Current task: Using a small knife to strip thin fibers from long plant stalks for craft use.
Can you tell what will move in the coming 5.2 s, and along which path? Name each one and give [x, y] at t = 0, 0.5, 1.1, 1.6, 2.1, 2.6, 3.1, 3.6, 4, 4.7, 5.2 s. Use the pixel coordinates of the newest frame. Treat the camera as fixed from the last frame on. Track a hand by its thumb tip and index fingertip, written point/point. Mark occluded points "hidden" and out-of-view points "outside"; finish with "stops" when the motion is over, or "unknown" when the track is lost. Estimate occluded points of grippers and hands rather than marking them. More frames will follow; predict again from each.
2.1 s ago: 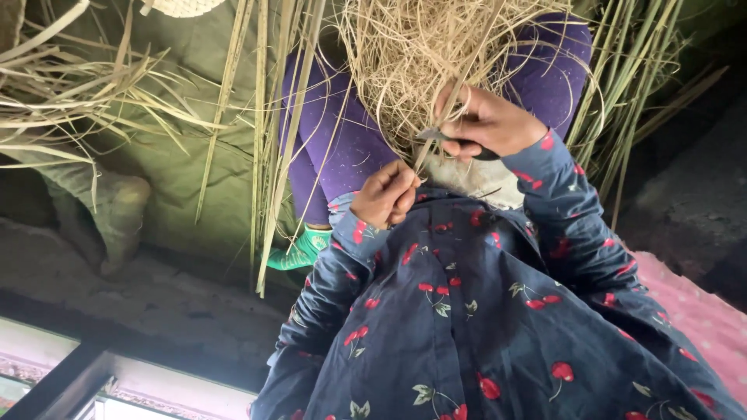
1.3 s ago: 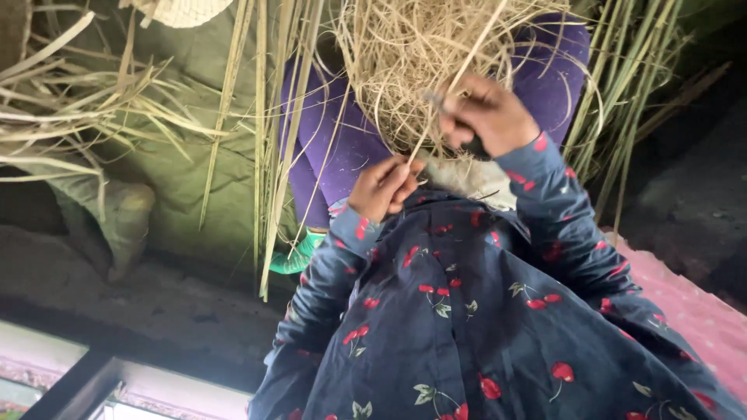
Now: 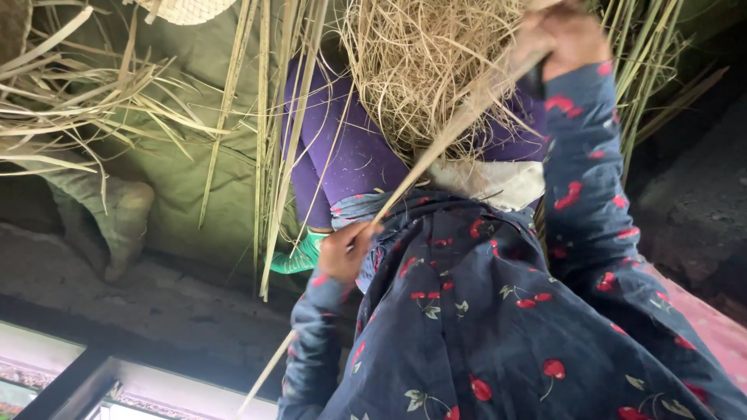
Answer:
small knife with a dark handle: [535, 68] [438, 142] [417, 159] [473, 108] [428, 159] [458, 120] [428, 158] [493, 114] [432, 155] [486, 109] [470, 116]
long pale plant strip: [409, 182] [407, 133] [412, 137] [425, 155] [414, 145] [415, 159] [412, 159] [407, 186] [401, 183] [374, 208] [371, 208]
left hand: [370, 232]/[378, 228] [384, 181]/[394, 179] [399, 159]/[404, 154] [388, 211]/[388, 212] [409, 156]/[409, 156] [399, 187]/[406, 188] [402, 171]/[408, 175] [404, 195]/[405, 199] [397, 187]/[398, 192] [385, 197]/[384, 202] [387, 186]/[386, 186]
right hand: [550, 21]/[543, 13] [428, 131]/[413, 115] [418, 151]/[397, 134] [472, 97]/[462, 82] [426, 152]/[413, 139] [449, 110]/[442, 98] [428, 148]/[408, 141] [509, 55]/[477, 70] [432, 154]/[413, 146] [476, 98]/[468, 72] [457, 113]/[456, 100]

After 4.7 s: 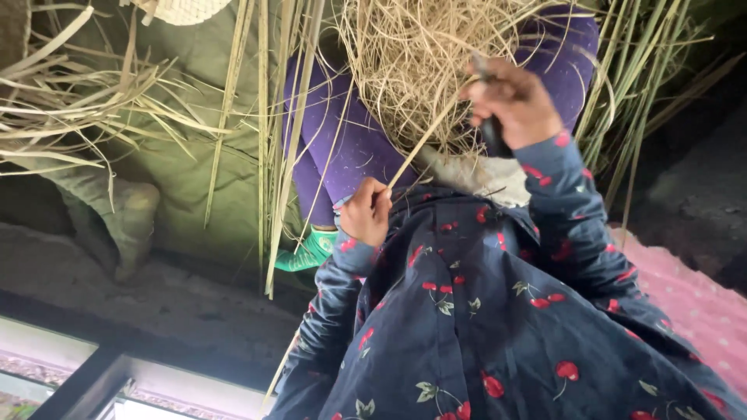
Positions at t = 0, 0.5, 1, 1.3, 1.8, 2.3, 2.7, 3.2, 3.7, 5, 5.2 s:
small knife with a dark handle: [487, 105] [471, 112] [459, 121] [464, 125] [463, 116] [457, 119] [458, 118] [454, 121] [451, 132] [448, 136] [447, 137]
long pale plant strip: [373, 204] [370, 204] [350, 222] [354, 217] [353, 220] [353, 224] [344, 248] [348, 242] [348, 246] [344, 253] [345, 253]
left hand: [384, 193]/[384, 198] [386, 182]/[385, 182] [424, 121]/[427, 108] [437, 119]/[444, 97] [437, 114]/[439, 119] [443, 121]/[437, 139] [445, 121]/[429, 142] [445, 123]/[434, 125] [433, 140]/[438, 126] [435, 143]/[432, 117] [434, 143]/[432, 115]
right hand: [477, 94]/[469, 67] [458, 109]/[457, 95] [449, 110]/[453, 109] [474, 94]/[456, 97] [454, 123]/[446, 100] [448, 133]/[444, 91] [449, 127]/[434, 97] [445, 132]/[432, 96] [447, 144]/[441, 88] [444, 141]/[435, 93] [439, 143]/[434, 91]

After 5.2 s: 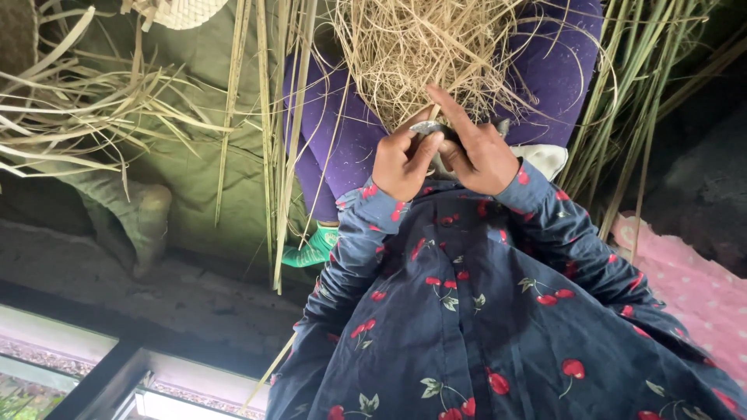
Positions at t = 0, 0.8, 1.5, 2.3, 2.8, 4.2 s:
small knife with a dark handle: [448, 133] [446, 131] [444, 132] [462, 128] [446, 135] [532, 69]
long pale plant strip: [345, 251] [350, 245] [349, 248] [348, 243] [351, 246] [381, 182]
left hand: [436, 139]/[434, 110] [436, 126]/[434, 123] [433, 128]/[437, 131] [426, 123]/[436, 110] [433, 124]/[441, 131] [393, 172]/[404, 162]
right hand: [441, 140]/[434, 85] [436, 141]/[436, 85] [438, 136]/[426, 89] [456, 118]/[455, 74] [439, 141]/[439, 88] [494, 68]/[504, 67]

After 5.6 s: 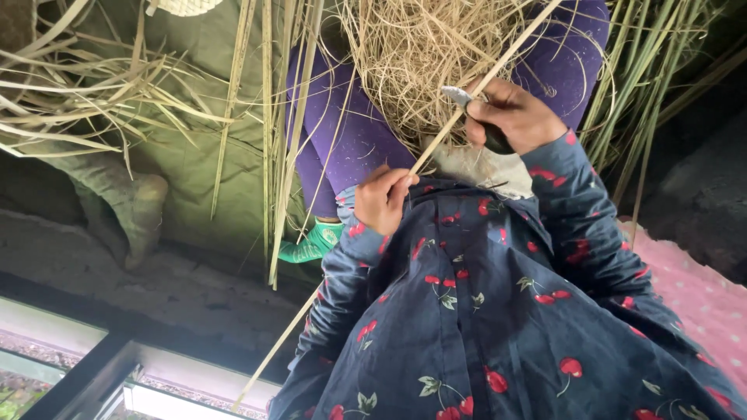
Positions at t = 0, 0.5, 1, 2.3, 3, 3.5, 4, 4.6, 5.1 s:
small knife with a dark handle: [477, 117] [492, 138] [623, 88] [437, 126] [409, 153] [425, 125] [395, 148] [450, 70] [393, 172]
long pale plant strip: [399, 187] [406, 181] [345, 158] [413, 83] [395, 89] [402, 90] [383, 107] [393, 132] [377, 128]
left hand: [411, 173]/[414, 177] [435, 153]/[435, 156] [417, 140]/[415, 104] [394, 152]/[409, 142] [390, 139]/[398, 141] [383, 181]/[388, 190] [362, 163]/[363, 162] [360, 194]/[363, 205] [369, 168]/[366, 175]
right hand: [473, 106]/[458, 94] [469, 135]/[450, 125] [566, 55]/[565, 77] [402, 110]/[412, 102] [398, 140]/[378, 125] [416, 112]/[396, 101] [392, 140]/[371, 119] [446, 43]/[423, 48] [388, 164]/[366, 151]

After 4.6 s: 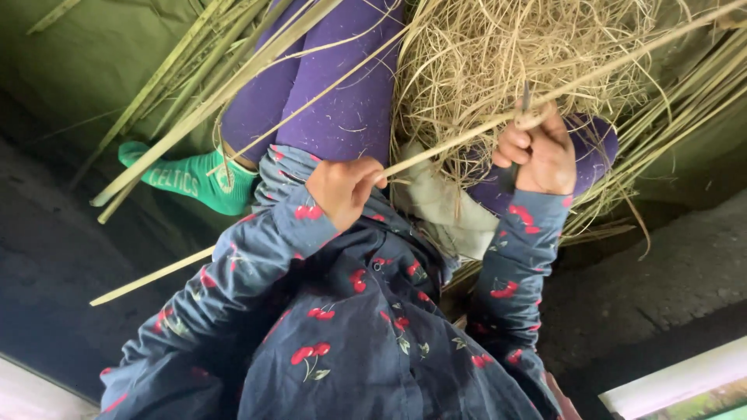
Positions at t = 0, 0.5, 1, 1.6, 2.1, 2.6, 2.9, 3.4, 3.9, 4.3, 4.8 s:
small knife with a dark handle: [517, 138] [420, 178] [519, 142] [433, 177] [494, 154] [462, 176] [526, 153] [426, 187] [521, 142] [437, 183] [485, 157]
long pale plant strip: [449, 145] [447, 130] [437, 152] [446, 147] [467, 137] [479, 142] [484, 153] [457, 150] [496, 131] [490, 131] [466, 149]
left hand: [378, 174]/[374, 186] [400, 154]/[393, 158] [377, 178]/[368, 189] [404, 170]/[391, 181] [374, 166]/[378, 175] [399, 185]/[403, 191] [385, 203]/[390, 209] [398, 187]/[397, 192] [379, 197]/[382, 201] [409, 176]/[408, 178] [390, 192]/[388, 196]
right hand: [531, 116]/[521, 105] [419, 165]/[411, 137] [548, 107]/[525, 108] [437, 175]/[428, 148] [494, 135]/[484, 118] [468, 167]/[459, 141] [529, 142]/[524, 119] [426, 185]/[414, 166] [526, 123]/[530, 109] [435, 177]/[432, 156] [481, 154]/[471, 135]

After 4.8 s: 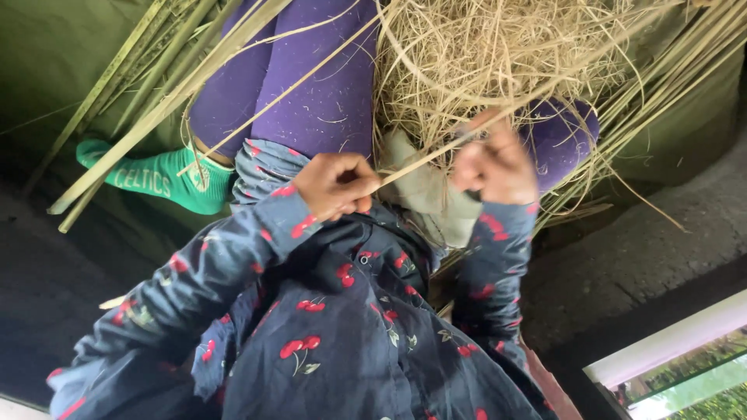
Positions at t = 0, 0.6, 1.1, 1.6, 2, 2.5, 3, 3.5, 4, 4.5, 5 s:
small knife with a dark handle: [472, 152] [447, 176] [445, 158] [507, 135] [448, 169] [544, 129] [442, 162] [531, 147] [500, 152] [506, 154] [442, 163]
long pale plant strip: [453, 144] [450, 147] [425, 145] [398, 157] [445, 133] [421, 155] [458, 136] [449, 159] [452, 174] [427, 159] [399, 163]
left hand: [377, 188]/[374, 192] [417, 161]/[420, 170] [414, 145]/[405, 157] [366, 173]/[358, 185] [435, 145]/[429, 153] [393, 164]/[390, 171] [429, 153]/[420, 152] [403, 189]/[401, 183] [490, 166]/[487, 167] [445, 157]/[436, 159] [418, 154]/[404, 158]
right hand: [467, 148]/[458, 129] [448, 165]/[445, 142] [454, 144]/[442, 127] [520, 112]/[519, 88] [451, 156]/[452, 114] [549, 116]/[554, 95] [445, 156]/[440, 133] [537, 136]/[540, 108] [507, 140]/[505, 124] [515, 143]/[516, 121] [444, 147]/[439, 130]

